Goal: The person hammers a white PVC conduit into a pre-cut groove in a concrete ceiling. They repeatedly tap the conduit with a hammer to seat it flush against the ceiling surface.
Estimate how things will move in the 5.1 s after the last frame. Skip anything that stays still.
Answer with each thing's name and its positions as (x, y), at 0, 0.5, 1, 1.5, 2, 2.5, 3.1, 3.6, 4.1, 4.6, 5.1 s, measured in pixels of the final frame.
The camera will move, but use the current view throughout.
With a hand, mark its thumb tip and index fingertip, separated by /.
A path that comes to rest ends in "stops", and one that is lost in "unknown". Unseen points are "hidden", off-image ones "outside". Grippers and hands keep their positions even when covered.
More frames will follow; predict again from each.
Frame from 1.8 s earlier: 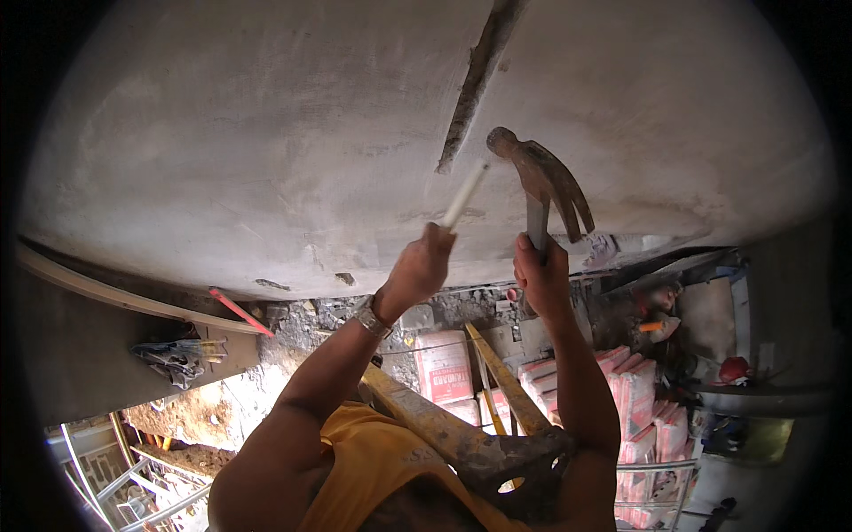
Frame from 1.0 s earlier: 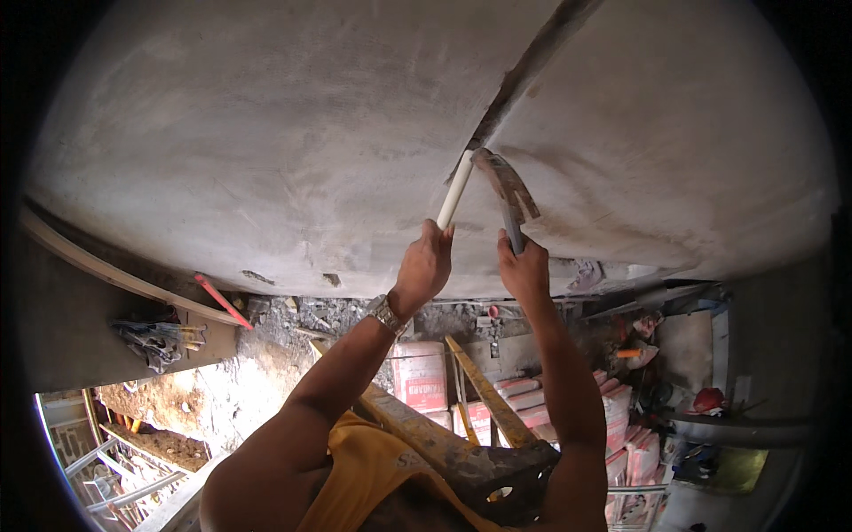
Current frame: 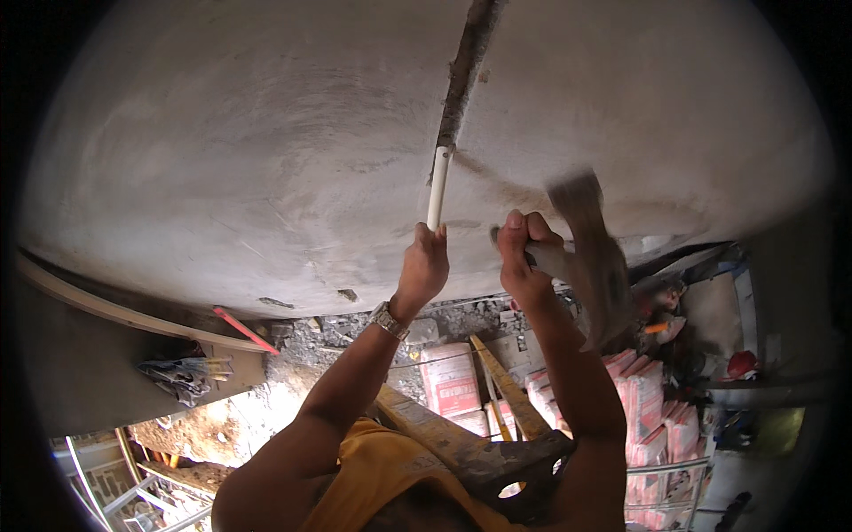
claw hammer: (570, 266) (511, 227) (543, 224) (491, 213) (493, 217) (562, 249) (533, 247) (533, 234) (505, 216) (529, 243) (551, 223)
short white PVC pipe with nail: (437, 192) (415, 240) (432, 193) (434, 199) (434, 197) (439, 191) stops
left hand: (443, 232)/(430, 237) (396, 260)/(387, 253) (418, 228)/(406, 230) (428, 225)/(416, 231) (431, 226)/(419, 231) (430, 225)/(414, 230) (433, 223)/(417, 229) (439, 223)/(426, 231) (438, 226)/(422, 235) (429, 225)/(417, 227) (425, 223)/(417, 223)
right hand: (498, 221)/(500, 231) (503, 243)/(513, 260) (514, 238)/(519, 263) (496, 237)/(500, 242) (490, 234)/(500, 243) (519, 239)/(528, 262) (499, 236)/(500, 251) (508, 223)/(506, 226) (499, 237)/(507, 233) (510, 249)/(517, 232) (536, 255)/(526, 266)

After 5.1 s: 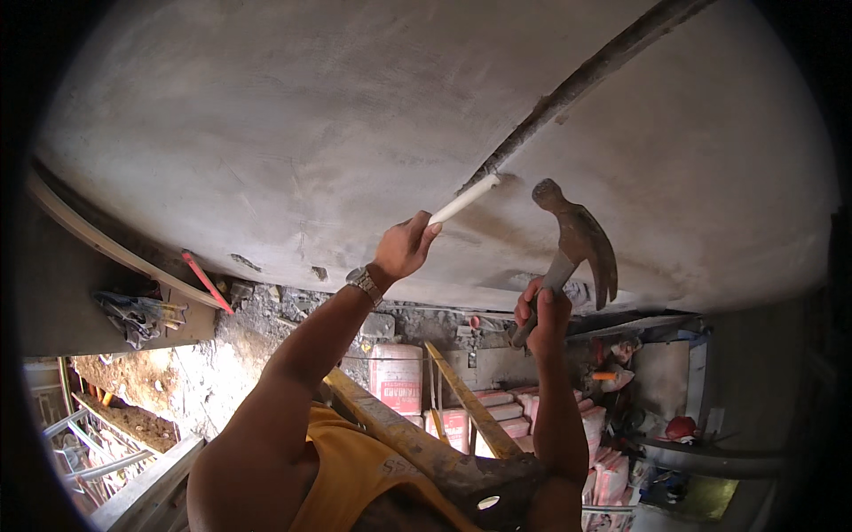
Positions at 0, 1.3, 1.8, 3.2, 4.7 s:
claw hammer: (563, 265) (490, 252) (470, 308) (551, 248) (587, 242)
short white PVC pipe with nail: (462, 201) (445, 209) (444, 200) (466, 203) (495, 195)
left hand: (437, 229)/(426, 226) (439, 225)/(429, 227) (433, 222)/(428, 225) (446, 237)/(430, 238) (487, 234)/(470, 240)
right hand: (544, 291)/(527, 297) (486, 277)/(509, 275) (469, 303)/(498, 284) (545, 271)/(534, 286) (550, 252)/(548, 259)

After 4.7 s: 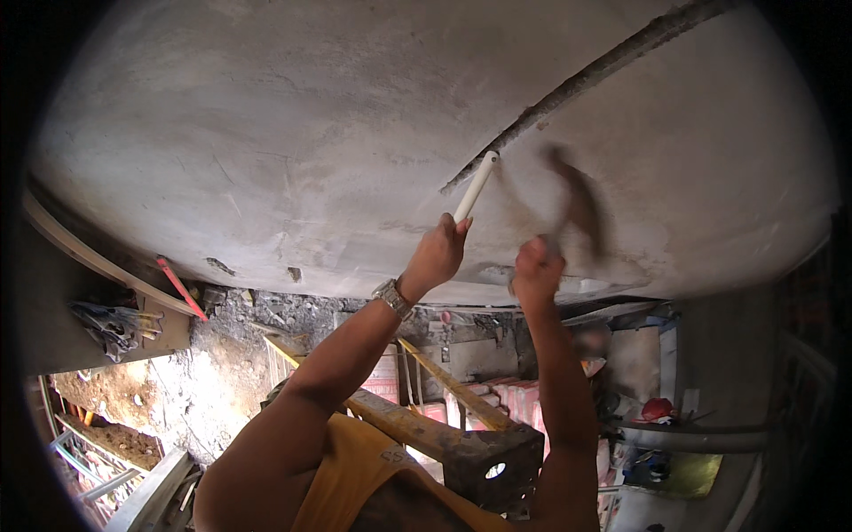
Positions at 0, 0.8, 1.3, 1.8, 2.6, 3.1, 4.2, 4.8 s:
claw hammer: (560, 227) (516, 254) (561, 306) (646, 392) (538, 469) (431, 332) (439, 222) (483, 259)
short white PVC pipe with nail: (474, 189) (457, 185) (448, 173) (437, 166) (455, 178) (436, 162) stops
left hand: (468, 224)/(452, 231) (451, 219)/(437, 224) (442, 206)/(426, 213) (425, 193)/(406, 204) (441, 201)/(421, 214) (405, 180)/(386, 175) (406, 191)/(389, 189) (405, 189)/(387, 189)
right hand: (528, 238)/(525, 245) (508, 277)/(510, 287) (551, 330)/(551, 340) (616, 423)/(596, 434) (499, 482)/(495, 483) (399, 348)/(388, 346) (425, 223)/(412, 234) (458, 230)/(434, 240)

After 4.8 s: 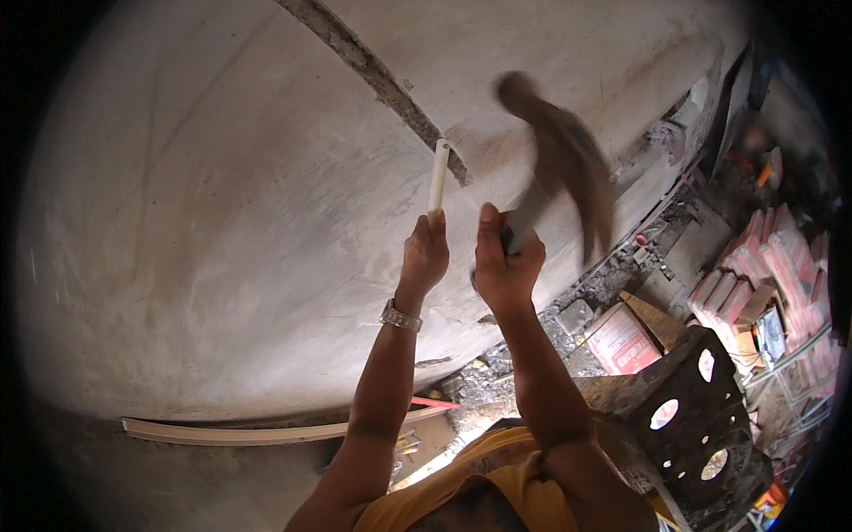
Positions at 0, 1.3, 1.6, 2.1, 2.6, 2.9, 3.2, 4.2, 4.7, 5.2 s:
claw hammer: (530, 206) (474, 236) (468, 217) (524, 245) (495, 220) (555, 241) (505, 209) (537, 253) (453, 238) (490, 235)
short white PVC pipe with nail: (438, 180) (433, 178) (426, 170) (442, 188) (449, 188) (444, 185) (435, 184) (444, 196) (429, 210) (438, 190)
left hand: (441, 217)/(436, 228) (426, 208)/(430, 232) (416, 205)/(428, 237) (441, 223)/(431, 233) (447, 225)/(435, 233) (446, 220)/(435, 232) (439, 216)/(432, 231) (441, 230)/(428, 237) (433, 229)/(420, 233) (435, 224)/(424, 237)
right hand: (478, 213)/(481, 233) (478, 242)/(449, 255) (483, 212)/(452, 228) (502, 254)/(505, 265) (478, 233)/(481, 250) (487, 223)/(480, 242) (484, 221)/(487, 240) (513, 265)/(515, 282) (447, 254)/(452, 269) (472, 246)/(478, 262)

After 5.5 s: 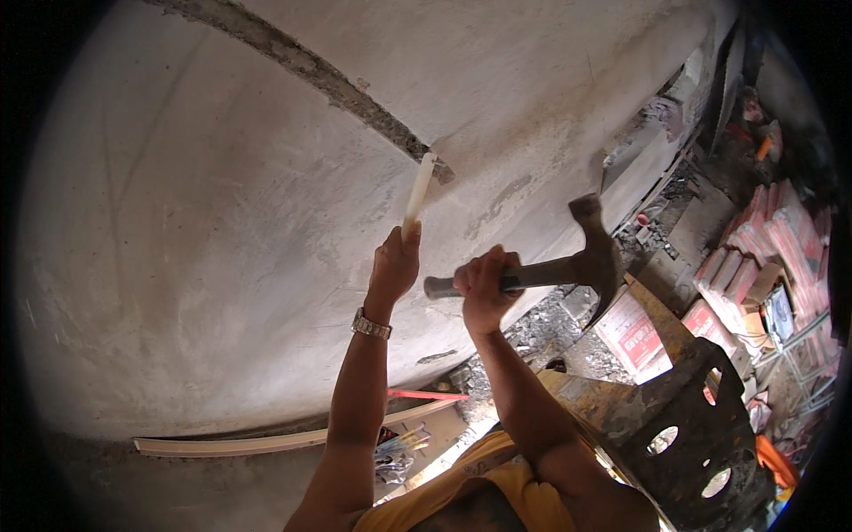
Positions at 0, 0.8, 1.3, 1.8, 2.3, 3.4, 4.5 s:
claw hammer: (537, 275) (523, 244) (533, 252) (513, 255) (514, 250) (551, 269) (519, 292)
short white PVC pipe with nail: (418, 192) (436, 202) (415, 196) (411, 190) (414, 186) (436, 227) (434, 219)
left hand: (417, 226)/(409, 242) (430, 236)/(420, 243) (409, 232)/(399, 240) (406, 228)/(396, 236) (409, 224)/(400, 233) (425, 240)/(446, 258) (433, 253)/(422, 246)
right hand: (499, 246)/(486, 269) (488, 261)/(491, 278) (487, 265)/(491, 277) (465, 254)/(466, 278) (464, 238)/(459, 260) (520, 293)/(526, 301) (500, 313)/(506, 312)

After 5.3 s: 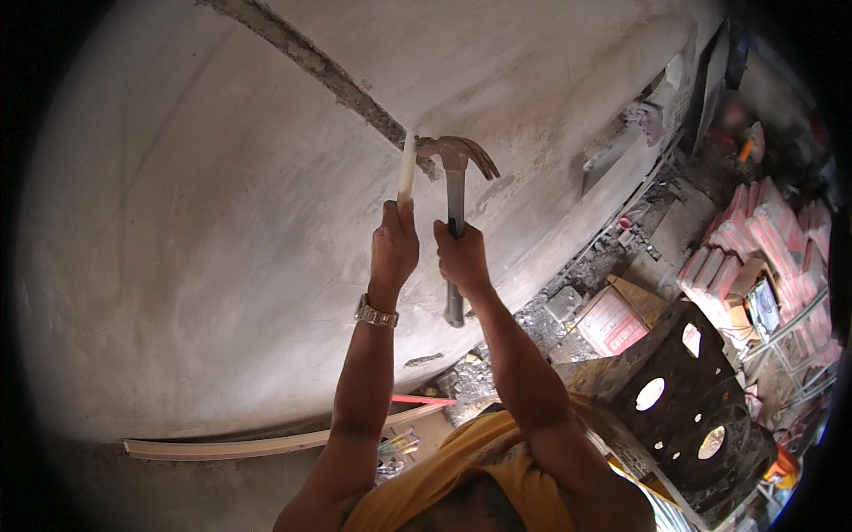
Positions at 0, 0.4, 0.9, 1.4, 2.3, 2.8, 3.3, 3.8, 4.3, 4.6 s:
claw hammer: (455, 206) (456, 199) (476, 193) (515, 193) (494, 250) (531, 227) (458, 214) (454, 191) (501, 169) (465, 201)
short white PVC pipe with nail: (406, 170) (403, 168) (403, 173) (404, 169) (378, 177) (398, 170) (392, 170) (382, 167) (391, 166) (393, 167)
left hand: (411, 210)/(403, 217) (411, 207)/(406, 217) (409, 206)/(403, 216) (405, 199)/(405, 216) (374, 196)/(383, 219) (398, 205)/(393, 217) (393, 208)/(389, 220) (382, 199)/(385, 220) (393, 201)/(390, 213) (402, 199)/(397, 211)
right hand: (435, 223)/(440, 245) (441, 215)/(447, 236) (452, 209)/(452, 232) (458, 186)/(456, 211) (482, 269)/(493, 266) (507, 241)/(506, 251) (442, 228)/(451, 241) (438, 213)/(449, 229) (462, 194)/(465, 211) (450, 216)/(459, 231)

